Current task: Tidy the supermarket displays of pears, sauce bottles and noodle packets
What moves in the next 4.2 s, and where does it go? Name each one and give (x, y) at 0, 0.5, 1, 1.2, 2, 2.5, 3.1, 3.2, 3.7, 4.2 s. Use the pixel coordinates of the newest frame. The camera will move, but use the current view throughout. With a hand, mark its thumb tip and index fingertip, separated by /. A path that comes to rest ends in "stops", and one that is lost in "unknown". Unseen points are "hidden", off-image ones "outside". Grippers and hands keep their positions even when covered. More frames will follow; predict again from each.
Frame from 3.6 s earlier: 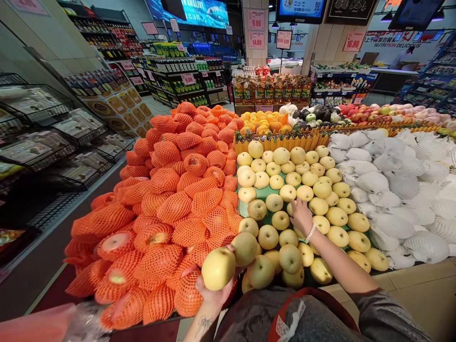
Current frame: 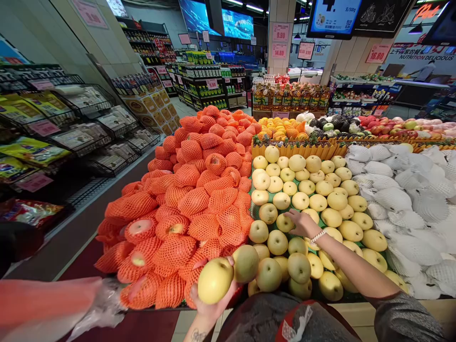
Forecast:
yellow pear: (214, 280) (235, 248) (250, 224) (255, 215) (252, 211) stops
yellow pear: (246, 263) (254, 257) (317, 213) (319, 220) (282, 227) (275, 208) (288, 214) (287, 213) (294, 226) (293, 227)
right hand: (291, 229)/(284, 215) (270, 282)/(261, 238) (306, 222)/(321, 207) (310, 224)/(324, 212) (286, 239)/(291, 214) (290, 234)/(293, 221) (291, 233)/(297, 220) (294, 232)/(300, 218) (318, 228)/(325, 220) (312, 226)/(321, 214)

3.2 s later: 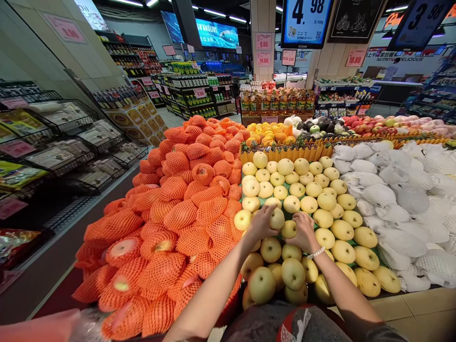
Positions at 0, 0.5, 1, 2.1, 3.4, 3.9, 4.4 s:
yellow pear: (276, 219) (285, 231) (283, 232) (294, 257) stops
yellow pear: hidden (314, 227) (310, 224) (286, 211) stops
yellow pear: (261, 285) (261, 285) (261, 285) (262, 282) (269, 230) stops
yellow pear: (293, 274) (293, 274) (293, 274) (293, 274) (296, 254) (258, 278) (254, 281)
left hand: (277, 231)/(278, 208) (285, 239)/(290, 226) (283, 247)/(283, 226) (267, 308)/(270, 262) (302, 271)/(301, 237) (265, 282)/(260, 260) (262, 286)/(256, 264)
right hand: (286, 237)/(291, 222) (309, 231)/(316, 222) (303, 230)/(311, 216) (281, 218)/(284, 200) (293, 263)/(299, 237) (317, 224)/(327, 216) unknown

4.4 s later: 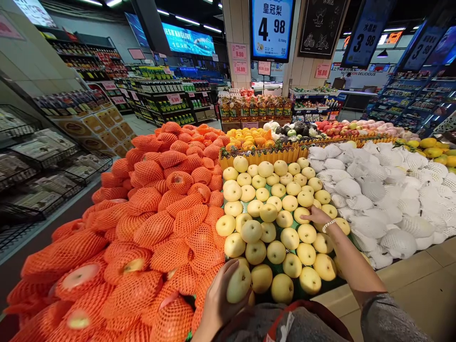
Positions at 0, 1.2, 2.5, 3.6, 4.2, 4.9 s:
yellow pear: (238, 283) (235, 283) (225, 293) (272, 233) hidden hidden
yellow pear: hidden hidden hidden (304, 215) (307, 199) (308, 196)
left hand: (245, 286)/(238, 265) (240, 286)/(234, 265) (233, 296)/(225, 275) (277, 252)/(277, 235) (310, 216)/(303, 214) (313, 219)/(305, 205)

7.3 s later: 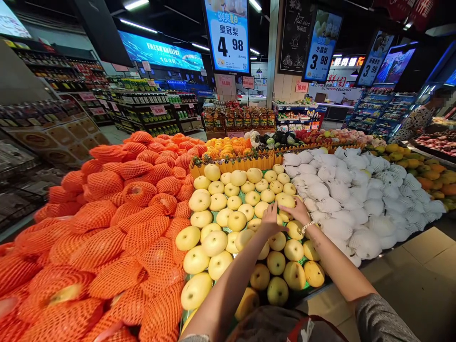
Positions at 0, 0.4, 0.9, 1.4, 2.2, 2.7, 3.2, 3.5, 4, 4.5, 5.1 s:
yellow pear: hidden hidden hidden hidden (252, 243) (251, 241) (265, 234) (259, 228) (267, 161) (262, 164) (263, 164)
left hand: (283, 227)/(279, 207) (278, 208)/(267, 199) (273, 202)/(260, 193) (279, 207)/(265, 197) (256, 244)/(256, 231) (252, 250)/(248, 230) (265, 244)/(259, 215) (257, 235)/(255, 222) (222, 256)/(224, 244) unknown
right hand: (281, 207)/(287, 199) (290, 221)/(287, 210) (285, 217)/(286, 212) (284, 206)/(286, 203) (271, 206)/(280, 198) (272, 207)/(278, 195) (257, 249)/(255, 221) (262, 215)/(251, 226) (259, 161)/(266, 153) (259, 167)/(259, 154) (282, 295)/(274, 277)

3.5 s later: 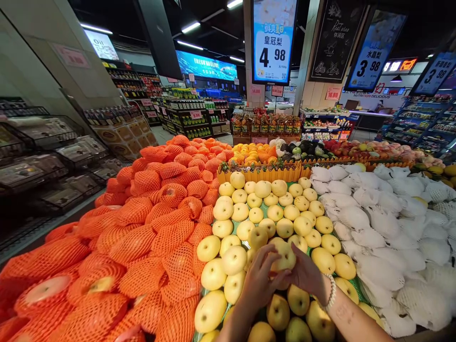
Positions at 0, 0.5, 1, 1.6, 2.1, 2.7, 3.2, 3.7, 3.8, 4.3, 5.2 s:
yellow pear: (283, 255) (294, 175) (288, 177) stops
yellow pear: hidden hidden hidden (298, 340) outside outside (228, 336) (232, 333) (229, 333) (232, 332) hidden
left hand: (285, 270)/(282, 252) (243, 288)/(247, 273) unknown
right hand: (291, 246)/(276, 254) (287, 176)/(296, 167) (286, 182)/(288, 167) outside/(298, 323) outside/(301, 326) outside/(271, 323) outside/(220, 326) outside/(221, 321) outside/(221, 321) outside/(249, 334) outside/(259, 326)

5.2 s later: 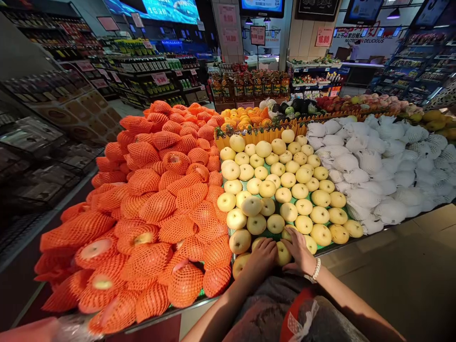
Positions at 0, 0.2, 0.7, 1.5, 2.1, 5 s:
yellow pear: hidden hidden (252, 205) (253, 203) (233, 165) (230, 168)
yellow pear: hidden hidden hidden (304, 174) (288, 179) (288, 179)
left hand: (277, 263)/(280, 251) (269, 242)/(271, 232) (253, 216)/(252, 200) (253, 214)/(251, 197) (242, 173)/(234, 163) (219, 333)/(227, 318)
right hand: (283, 268)/(280, 242) (285, 268)/(279, 243) (269, 202)/(269, 183) (302, 176)/(307, 167) (275, 193)/(266, 178) (284, 210)/(274, 198)

